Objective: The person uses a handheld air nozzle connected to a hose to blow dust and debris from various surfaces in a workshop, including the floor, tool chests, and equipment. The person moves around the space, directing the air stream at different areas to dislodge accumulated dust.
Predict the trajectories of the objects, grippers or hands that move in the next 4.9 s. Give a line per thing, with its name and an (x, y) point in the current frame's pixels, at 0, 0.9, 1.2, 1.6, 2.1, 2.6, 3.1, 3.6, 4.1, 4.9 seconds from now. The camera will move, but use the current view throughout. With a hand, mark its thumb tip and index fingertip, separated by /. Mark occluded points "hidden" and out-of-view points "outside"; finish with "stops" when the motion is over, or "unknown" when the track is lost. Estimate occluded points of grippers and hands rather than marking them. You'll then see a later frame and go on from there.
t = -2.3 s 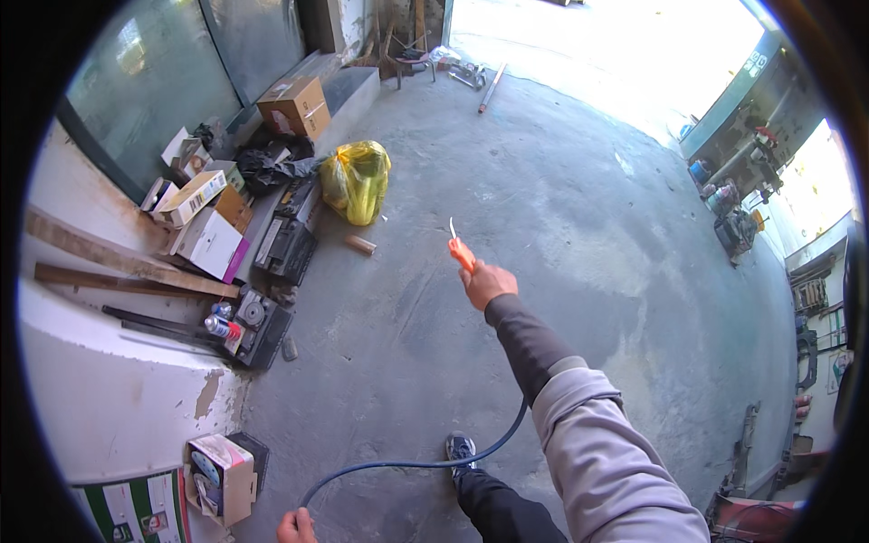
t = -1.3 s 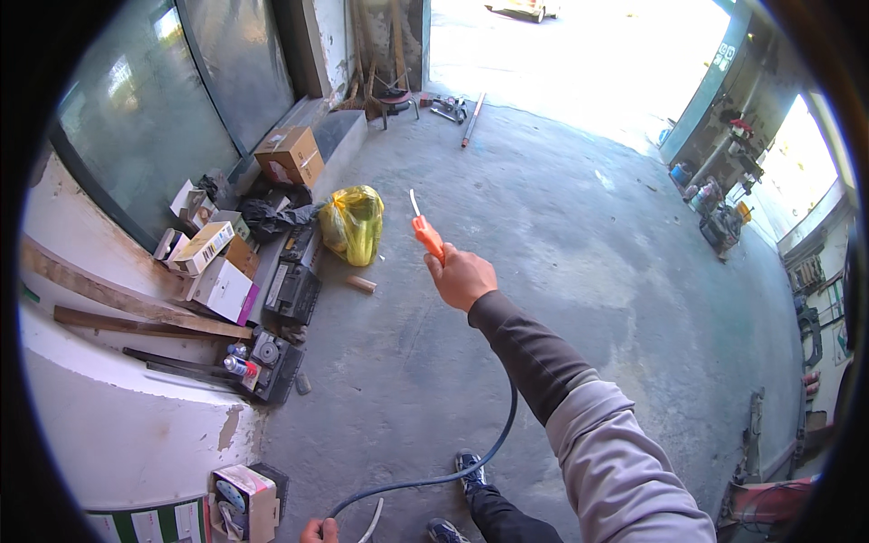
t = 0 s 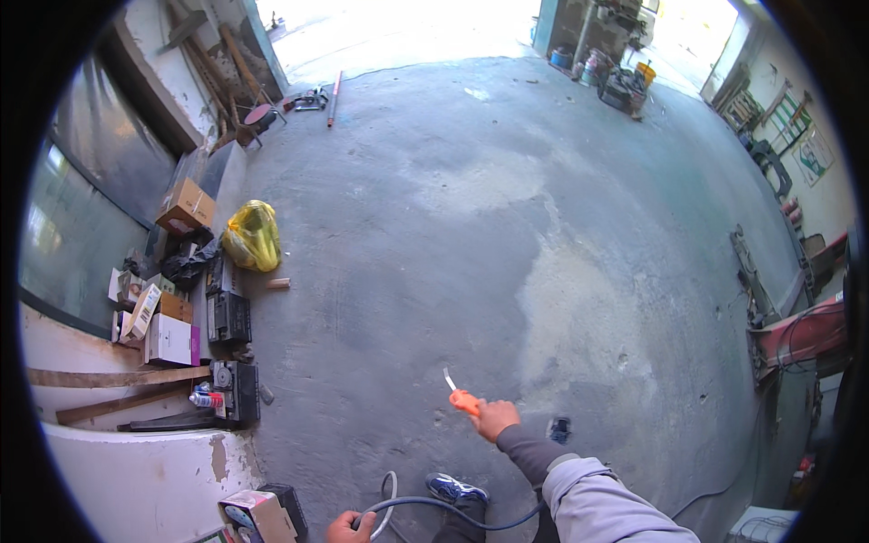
orange air blow gun: (466, 403) (710, 420) (706, 367) (665, 252) (622, 143) (613, 117) (523, 108) (451, 40) (457, 22) (501, 17)
blue air hose: (441, 505) (666, 416) (671, 351) (615, 228) (578, 135) (562, 95) (483, 91) (437, 54) (445, 33) (484, 26)
left hand: (370, 514)/(365, 523) (641, 338)/(636, 353) (648, 272)/(646, 289) (569, 168)/(573, 183) (521, 108)/(530, 122) (523, 72)/(532, 84) (452, 74)/(463, 82) (414, 68)/(425, 70) (429, 43)/(437, 44) (450, 32)/(457, 35)
right hand: (473, 414)/(485, 406) (713, 418)/(698, 419) (712, 366)/(696, 369) (670, 251)/(655, 255) (625, 141)/(613, 149) (617, 114)/(607, 123) (526, 105)/(522, 118) (452, 39)/(458, 48) (457, 22)/(465, 27) (501, 16)/(508, 23)

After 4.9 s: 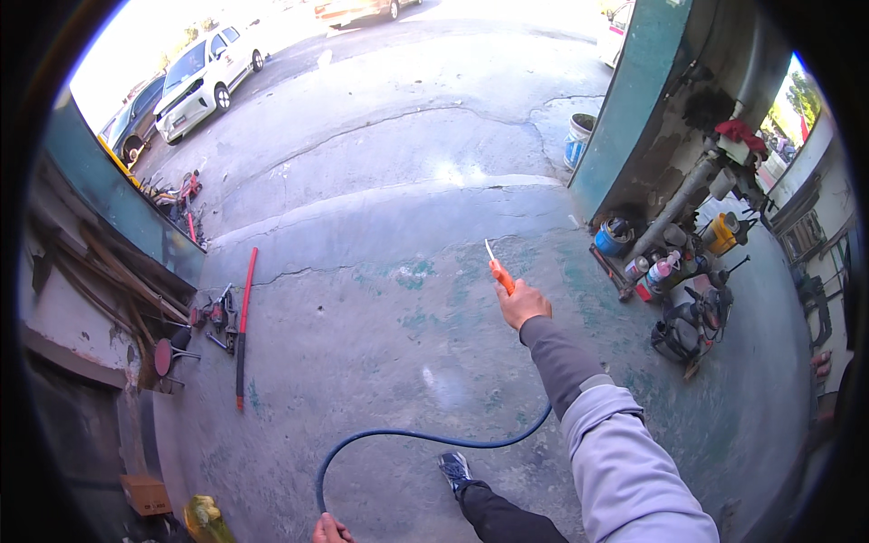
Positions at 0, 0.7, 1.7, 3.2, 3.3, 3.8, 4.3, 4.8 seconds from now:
orange air blow gun: (502, 277) (638, 419) outside hidden hidden hidden hidden hidden
blue air hose: (421, 436) (544, 542) outside hidden hidden hidden hidden hidden
left hand: (324, 516)/(338, 527) outside outside unknown
right hand: (500, 286)/(518, 294) (638, 432)/(637, 436) outside unknown

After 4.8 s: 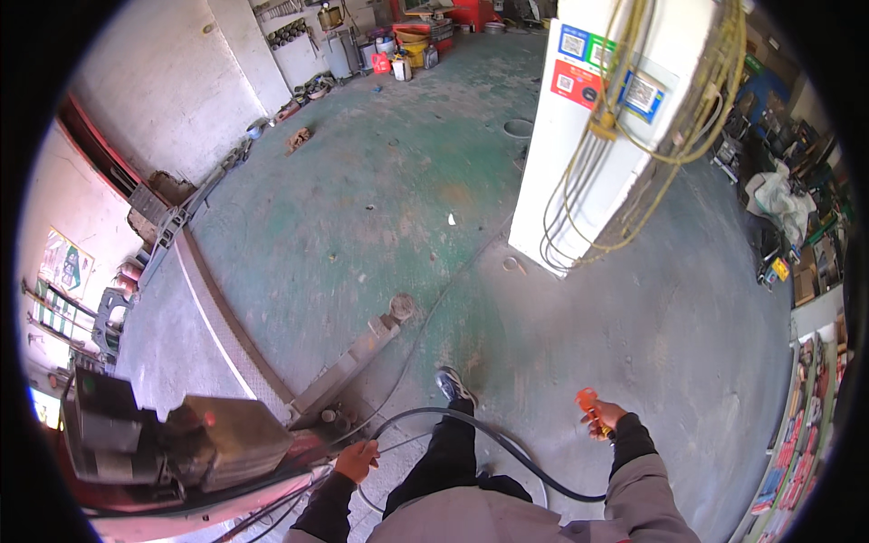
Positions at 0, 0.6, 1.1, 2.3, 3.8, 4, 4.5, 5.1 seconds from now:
orange air blow gun: (588, 403) (530, 232) (524, 112) (590, 96) (602, 50) (601, 44) (595, 29) (606, 18)
blue air hose: (482, 426) (454, 228) (418, 112) (518, 62) (547, 23) (552, 17) (558, 9) (568, 1)
left hand: (373, 443)/(375, 459) (358, 235)/(364, 254) (358, 143)/(368, 155) (467, 42)/(467, 48) (515, 8)/(515, 10) (522, 4)/(521, 6) (535, 0)/(535, 2) outside
right hand: (592, 399)/(587, 421) (531, 224)/(526, 244) (521, 107)/(519, 111) (591, 93)/(588, 99) (600, 49)/(600, 51) (600, 43)/(600, 45) (594, 27)/(594, 30) (605, 17)/(605, 19)

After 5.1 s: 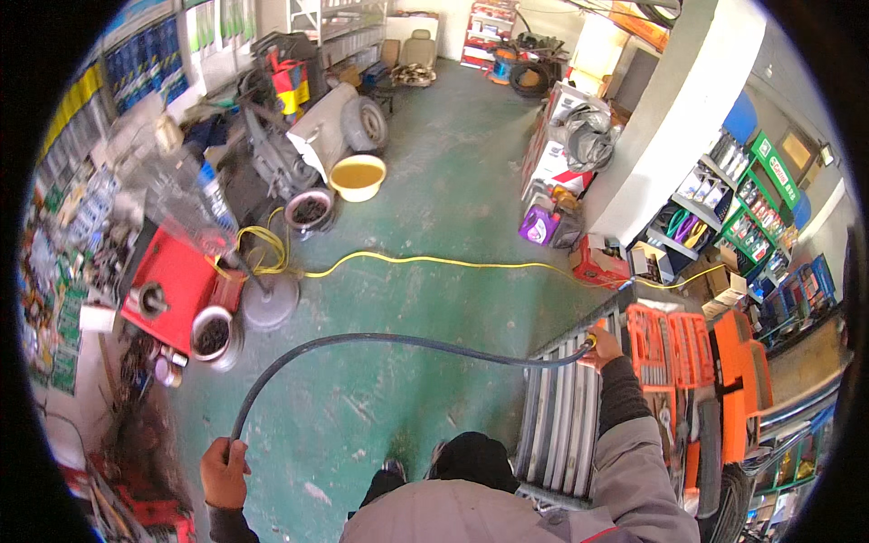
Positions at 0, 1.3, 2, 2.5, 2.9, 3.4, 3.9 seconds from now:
orange air blow gun: (593, 342) (546, 96) (526, 131) (502, 118) (514, 154) (435, 146) (376, 142)
blue air hose: (387, 339) (503, 113) (538, 140) (509, 144) (500, 172) (460, 149) (442, 148)
left hand: (238, 444)/(241, 459) (451, 130)/(444, 134) (527, 152)/(523, 161) (514, 160)/(506, 166) (508, 157)/(500, 164) (516, 135)/(514, 141) (495, 143)/(493, 149)
right hand: (590, 328)/(588, 338) (542, 95)/(542, 99) (523, 137)/(527, 139) (502, 122)/(503, 123) (510, 153)/(509, 154) (431, 148)/(431, 147) (375, 144)/(374, 146)

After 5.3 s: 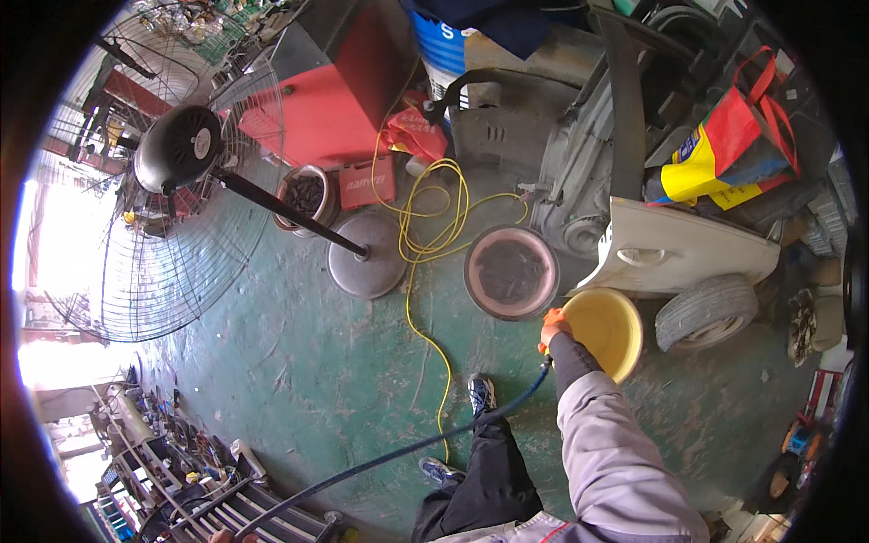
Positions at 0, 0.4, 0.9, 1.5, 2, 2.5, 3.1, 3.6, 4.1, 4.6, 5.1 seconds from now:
orange air blow gun: (553, 323) (558, 335) (555, 334) (549, 330) (553, 324) (560, 275) (481, 77) (497, 43) outside outside outside
blue air hose: (407, 449) (414, 483) (396, 476) (430, 479) (421, 446) (420, 446) (384, 439) (391, 418) (328, 390) (245, 250) (301, 269)
left hand: (247, 534)/(238, 539) (263, 540)/outside (259, 535)/(251, 531) (264, 528)/(252, 531) (259, 514)/(249, 512) (254, 518)/(243, 521) (241, 521)/(237, 529) (238, 516)/(233, 531) (234, 507)/(226, 526) (224, 464)/(218, 474) (228, 462)/(221, 473)
right hand: (544, 326)/(546, 317) (556, 338)/(554, 333) (556, 335)/(555, 334) (541, 332)/(539, 336) (552, 327)/(553, 317) (548, 286)/(550, 289) (478, 104)/(483, 107) (489, 66)/(503, 62) outside outside outside

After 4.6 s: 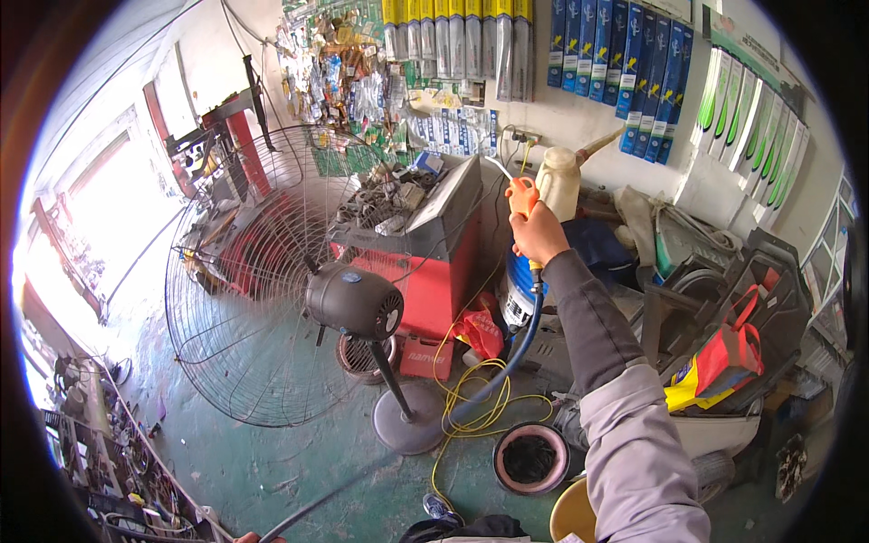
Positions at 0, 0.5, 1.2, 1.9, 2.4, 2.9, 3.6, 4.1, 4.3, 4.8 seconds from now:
orange air blow gun: (523, 198) (625, 258) (614, 403) (547, 450) (515, 508) (522, 539) outside outside outside outside
blue air hose: (437, 422) (474, 444) (489, 537) outside outside outside outside outside outside outside
left hand: (276, 541)/outside (286, 541)/outside outside outside outside outside unknown
right hand: (511, 223)/(515, 230) (616, 260)/(613, 270) (605, 409)/(604, 400) (536, 453)/(534, 449) (504, 510)/(506, 507) (514, 534)/(517, 530) outside outside outside outside

